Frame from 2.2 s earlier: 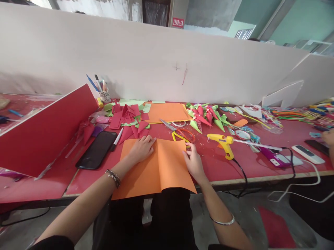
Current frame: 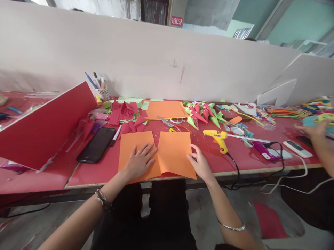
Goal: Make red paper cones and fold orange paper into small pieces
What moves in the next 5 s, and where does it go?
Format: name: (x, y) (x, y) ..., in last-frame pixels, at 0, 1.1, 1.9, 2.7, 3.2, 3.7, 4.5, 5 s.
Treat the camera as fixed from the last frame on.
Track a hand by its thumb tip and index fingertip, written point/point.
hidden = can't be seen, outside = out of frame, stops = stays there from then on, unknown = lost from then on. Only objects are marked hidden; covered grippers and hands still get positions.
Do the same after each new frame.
orange paper sheet: (176, 153) (191, 138) (137, 133) (108, 130) (129, 146) (152, 170) (154, 154) (152, 149)
orange paper half sheet: (138, 157) (137, 154) (139, 169) (171, 103) (165, 109) stops
left hand: (153, 159)/(157, 149) (155, 159)/(154, 145) (121, 143)/(122, 139) (92, 146)/(91, 138) (105, 153)/(105, 148) (133, 148)/(137, 151) (156, 146)/(156, 151) (151, 141)/(154, 145)
right hand: (188, 155)/(189, 145) (203, 148)/(197, 141) (169, 149)/(177, 135) (186, 108)/(182, 106) (166, 117)/(164, 112) (162, 147)/(157, 148) (159, 133)/(164, 138) (162, 133)/(160, 130)

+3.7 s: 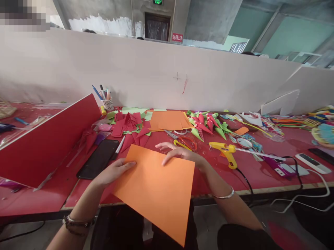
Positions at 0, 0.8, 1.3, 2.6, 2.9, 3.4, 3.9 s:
orange paper sheet: (158, 191) (161, 171) (158, 166) (161, 169) stops
left hand: (138, 164)/(141, 167) (163, 162)/(162, 168) (157, 157)/(159, 160) (159, 157)/(161, 163) (160, 159)/(161, 165) (160, 158)/(163, 161) (161, 159)/(161, 167)
right hand: (170, 165)/(164, 165) (166, 148)/(171, 153) (169, 148)/(166, 144) (167, 153)/(166, 150) (168, 151)/(167, 151) (167, 153)/(166, 152) (170, 150)/(168, 154)

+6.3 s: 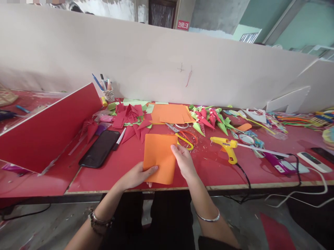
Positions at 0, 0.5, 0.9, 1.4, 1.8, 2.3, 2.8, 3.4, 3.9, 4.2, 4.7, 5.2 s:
orange paper sheet: (160, 158) (160, 161) (158, 168) (158, 167) (159, 164) (154, 163) (157, 181) (158, 179) (152, 174) (155, 171) (159, 174) (159, 172)
left hand: (159, 167)/(155, 176) (160, 170)/(160, 175) (157, 156)/(161, 157) (156, 156)/(160, 157) (157, 159)/(160, 157) (150, 158)/(154, 159) (150, 163)/(151, 157) (152, 158)/(148, 167) (144, 156)/(142, 161) (151, 159)/(148, 162) (134, 154)/(131, 160) (149, 161)/(143, 165)
right hand: (171, 145)/(166, 149) (175, 142)/(171, 150) (172, 145)/(174, 156) (167, 150)/(169, 159) (168, 150)/(175, 160) (167, 153)/(173, 162) (155, 166)/(166, 171) (166, 157)/(165, 161) (178, 152)/(175, 151) (160, 159)/(164, 161) (170, 158)/(173, 164) (170, 156)/(171, 162)

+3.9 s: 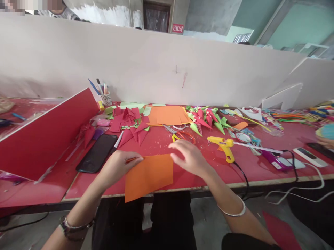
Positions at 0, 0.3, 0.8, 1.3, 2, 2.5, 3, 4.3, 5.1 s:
orange paper sheet: (150, 176) (153, 174) (157, 176) (157, 175) (144, 178) (154, 179) (161, 171) (153, 172) (151, 157)
left hand: (141, 159)/(139, 165) (148, 162)/(145, 165) (132, 157)/(128, 164) (147, 163)/(141, 168) (132, 165)/(124, 176) (149, 161)/(148, 164) (129, 154)/(128, 159) (143, 156)/(135, 166) (156, 163)/(155, 162)
right hand: (175, 154)/(172, 152) (158, 161)/(162, 164) (168, 160)/(171, 166) (168, 158)/(169, 164) (179, 150)/(177, 154) (154, 162)/(157, 166) (167, 157)/(168, 163) (168, 158)/(166, 157) (150, 174)/(155, 158)

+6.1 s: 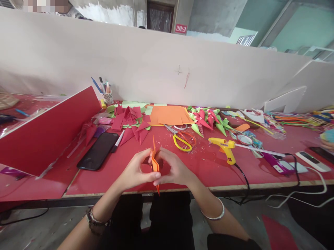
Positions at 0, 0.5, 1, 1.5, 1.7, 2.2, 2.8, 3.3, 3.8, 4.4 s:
orange paper sheet: (156, 163) (155, 157) (157, 164) (160, 165) (160, 166) (165, 165) (172, 164) (180, 158) (166, 161) (165, 166)
small orange paper piece: hidden hidden hidden hidden hidden hidden (145, 167) (142, 165) (125, 157) (126, 158)
right hand: (151, 185)/(153, 166) (164, 153)/(161, 153) (170, 143)/(174, 147) (174, 152)/(175, 143) (174, 155)/(174, 145) (176, 157)/(180, 144) (182, 165)/(184, 151) (190, 162)/(188, 153) (183, 167)/(171, 156) (173, 170)/(173, 174)

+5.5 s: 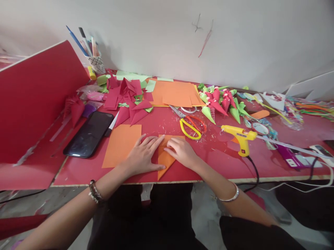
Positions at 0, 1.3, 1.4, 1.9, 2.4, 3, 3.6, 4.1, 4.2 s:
left hand: (165, 167)/(164, 136) (163, 175)/(166, 153) (163, 176)/(166, 156) (163, 177)/(164, 154) (163, 177)/(165, 154) (154, 185)/(166, 173) (159, 179)/(159, 177) (163, 170)/(166, 155) (163, 174)/(165, 155)

